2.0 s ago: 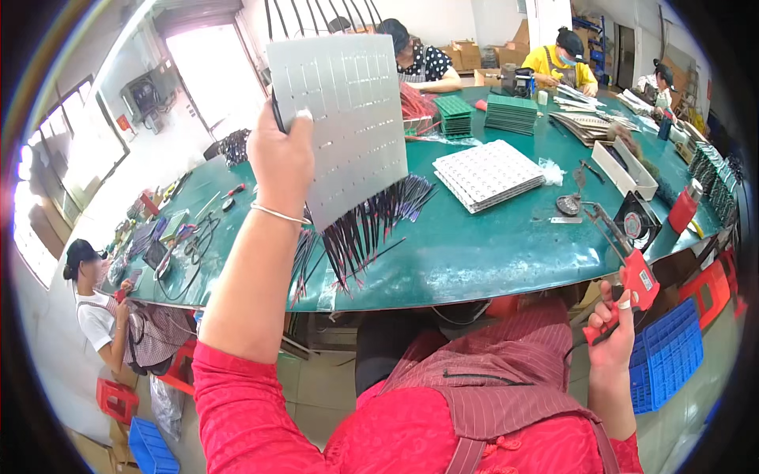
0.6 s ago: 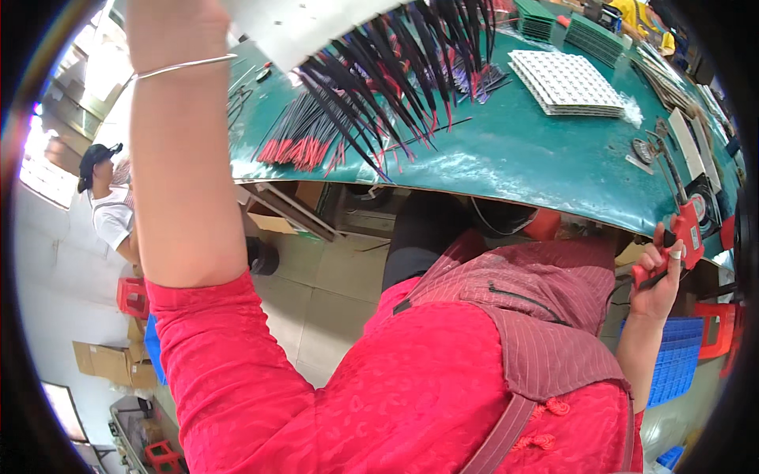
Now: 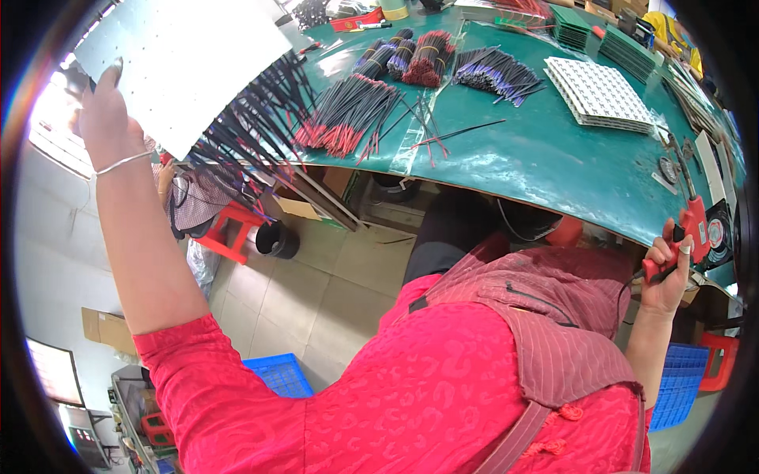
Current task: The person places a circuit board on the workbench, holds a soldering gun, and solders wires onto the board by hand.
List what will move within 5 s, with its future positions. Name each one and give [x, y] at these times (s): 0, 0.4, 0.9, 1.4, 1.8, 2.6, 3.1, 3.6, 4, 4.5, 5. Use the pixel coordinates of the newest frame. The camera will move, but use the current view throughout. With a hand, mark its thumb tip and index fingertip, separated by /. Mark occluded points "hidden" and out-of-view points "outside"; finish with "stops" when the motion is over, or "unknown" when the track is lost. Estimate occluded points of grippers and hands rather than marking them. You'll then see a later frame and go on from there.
circuit board with attached wires: [190, 62] [171, 99] [205, 111] [271, 75] [309, 85] [303, 87] [305, 89] [304, 87] stops
red soldering gun: [694, 230] [689, 218] [694, 209] [684, 200] [677, 196] [673, 195] stops
left hand: [115, 64]/[110, 62] [129, 100]/[126, 94] [187, 102]/[173, 96] [279, 81]/[276, 77] [317, 96]/[308, 80] [309, 116]/[310, 111] [308, 117]/[315, 107] [312, 108]/[316, 106] [311, 106]/[314, 104] [313, 104]/[310, 101] [308, 104]/[306, 104]
right hand: [688, 240]/[682, 213] [685, 230]/[676, 204] [688, 218]/[681, 194] [680, 212]/[673, 192] [678, 212]/[668, 193] [676, 211]/[664, 190] stops

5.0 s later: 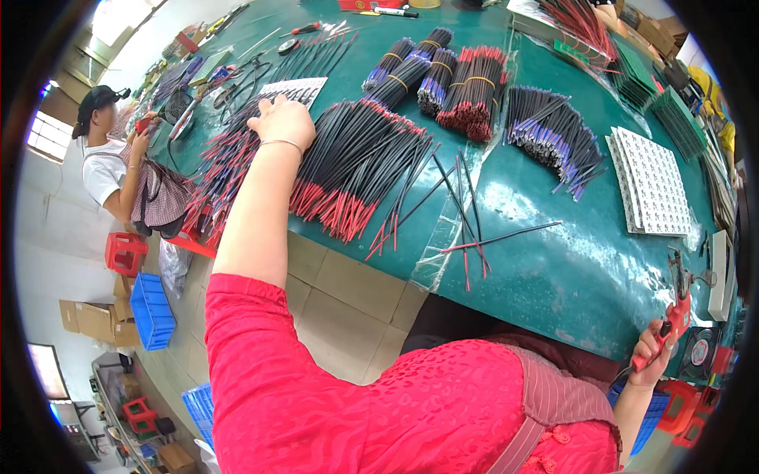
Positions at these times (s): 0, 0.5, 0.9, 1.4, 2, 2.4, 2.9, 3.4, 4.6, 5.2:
circuit board with attached wires: [291, 92] [291, 94] [290, 94] [291, 94] [284, 97] [290, 92] [309, 94] stops
red soldering gun: [678, 316] [680, 317] [681, 317] [681, 316] [677, 313] [680, 320] [688, 334] stops
white circuit board panel: [652, 181] [652, 181] [652, 181] [652, 181] [652, 181] [652, 181] [652, 181] [652, 187] [598, 316] [601, 309]
left hand: [296, 120]/[294, 117] [302, 126]/[308, 125] [303, 128]/[309, 126] [301, 132]/[310, 128] [286, 135]/[289, 132] [274, 112]/[277, 111] [625, 209]/[626, 189] [636, 217]/[646, 190] [524, 347]/[564, 338] [558, 346]/[598, 325]
right hand: [674, 335]/[671, 305] [674, 337]/[672, 305] [674, 338]/[673, 305] [675, 336]/[674, 305] [675, 330]/[664, 305] [676, 340]/[673, 304] [684, 349]/[683, 317] stops

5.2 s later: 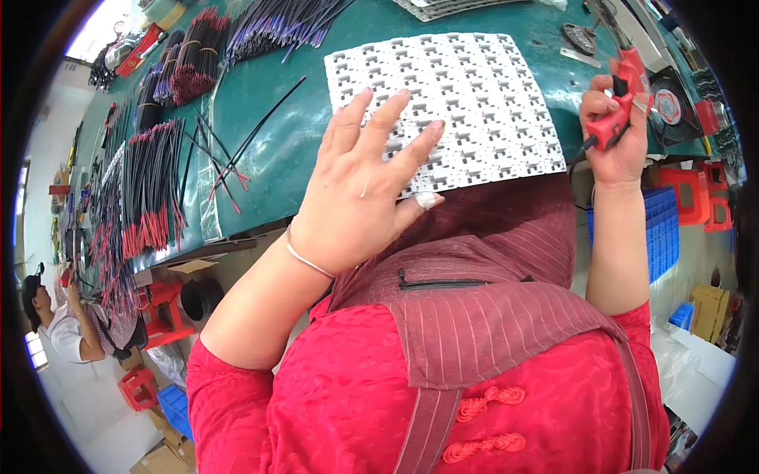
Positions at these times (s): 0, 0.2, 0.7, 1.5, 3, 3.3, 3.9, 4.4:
white circuit board panel: [445, 113] [439, 110] [430, 98] stops
bunch of red-tipped black wires: [152, 185] [152, 185] [152, 185] [153, 164] [162, 148] [156, 135] [94, 185] [144, 166]
left hand: [420, 194]/[443, 131] [431, 193]/[446, 129] [399, 156]/[412, 113] [175, 175]/[168, 172] [174, 172]/[168, 157] [156, 151]/[148, 140] [77, 148]/[85, 141] [112, 141]/[114, 128]
right hand: [649, 103]/[611, 64] [648, 102]/[610, 65] [638, 96]/[605, 61] [633, 98]/[605, 64] [639, 97]/[601, 65] [637, 96]/[600, 65] [636, 95]/[599, 65] [633, 103]/[607, 74]

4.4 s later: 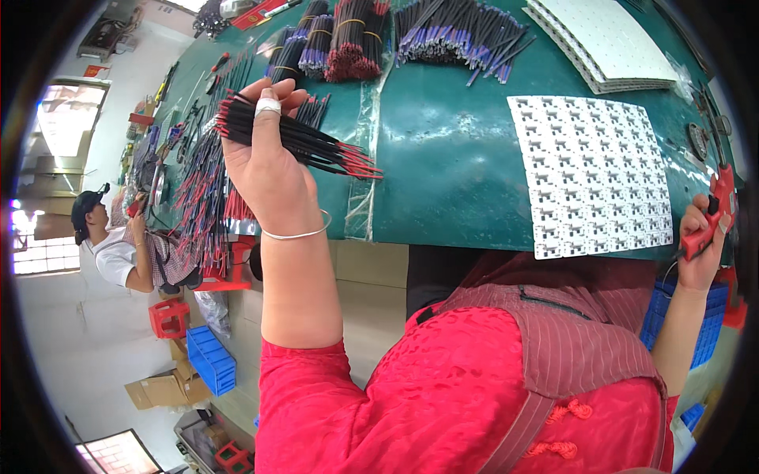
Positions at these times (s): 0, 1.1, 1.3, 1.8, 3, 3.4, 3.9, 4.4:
red soldering gun: [721, 196] hidden hidden hidden [623, 152] [621, 150] [625, 148] [629, 156]
bunch of red-tipped black wires: [291, 136] [309, 76] [419, 69] [461, 105] [461, 98] stops
left hand: [262, 99]/[264, 84] [319, 49]/[324, 33] [401, 81]/[415, 60] [456, 114]/[497, 101] [462, 108]/[495, 97] [467, 108]/[500, 97] [468, 107]/[502, 99] [461, 104]/[496, 96]

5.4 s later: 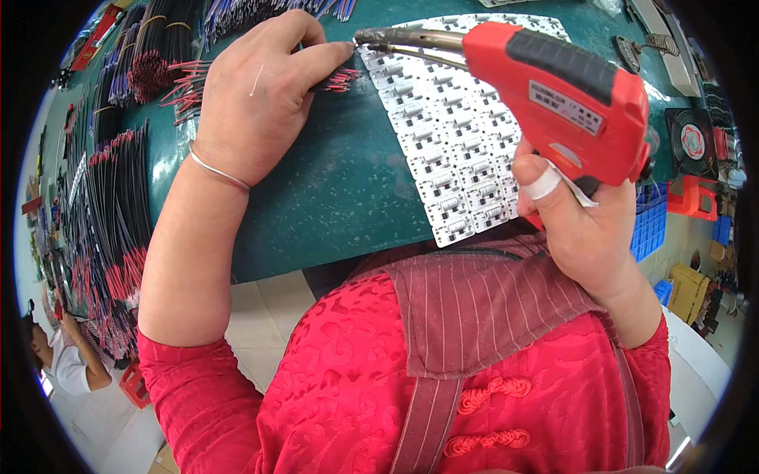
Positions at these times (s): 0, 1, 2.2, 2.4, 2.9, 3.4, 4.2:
red soldering gun: [562, 97] [596, 124] [568, 117] [569, 117] [561, 115] [578, 120] [562, 125]
bunch of red-tipped black wires: [259, 87] [257, 115] [261, 112] [264, 110] [262, 110] [261, 109] [259, 103]
left hand: [301, 71]/[354, 46] [291, 99]/[354, 47] [301, 90]/[350, 60] [301, 88]/[350, 59] [298, 89]/[346, 60] [317, 81]/[344, 66] [302, 80]/[341, 64]
right hand: [525, 167]/[526, 125] [554, 186]/[544, 144] [528, 186]/[526, 142] [532, 182]/[527, 138] [522, 184]/[522, 142] [534, 184]/[532, 139] [523, 189]/[523, 153]

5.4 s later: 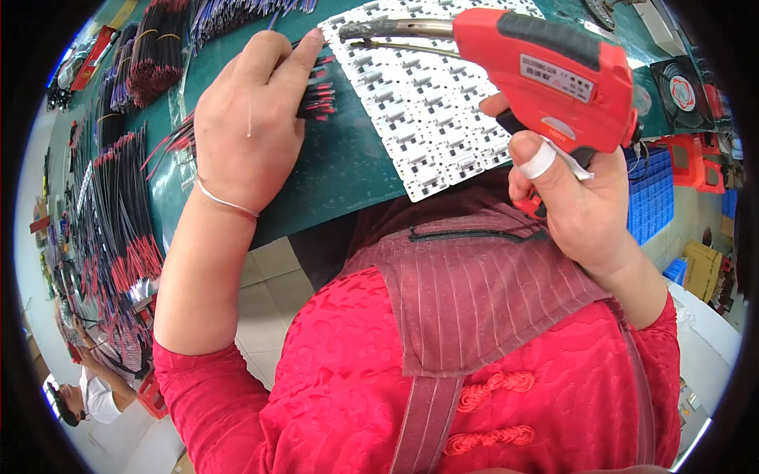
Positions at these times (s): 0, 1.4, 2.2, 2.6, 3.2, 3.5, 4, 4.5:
red soldering gun: [550, 73] [551, 74] [544, 77] [534, 79] [518, 77] [516, 78] [534, 77] [531, 78]
left hand: [274, 94]/[322, 32] [279, 96]/[312, 61] [288, 91]/[325, 55] [294, 91]/[325, 57] [290, 94]/[325, 57] [291, 95]/[325, 57] [292, 95]/[327, 58] [277, 86]/[317, 57]
right hand: [516, 145]/[506, 104] [520, 141]/[509, 106] [513, 145]/[504, 107] [506, 147]/[497, 109] [491, 147]/[487, 106] [488, 147]/[484, 114] [501, 147]/[497, 102] [503, 145]/[495, 113]

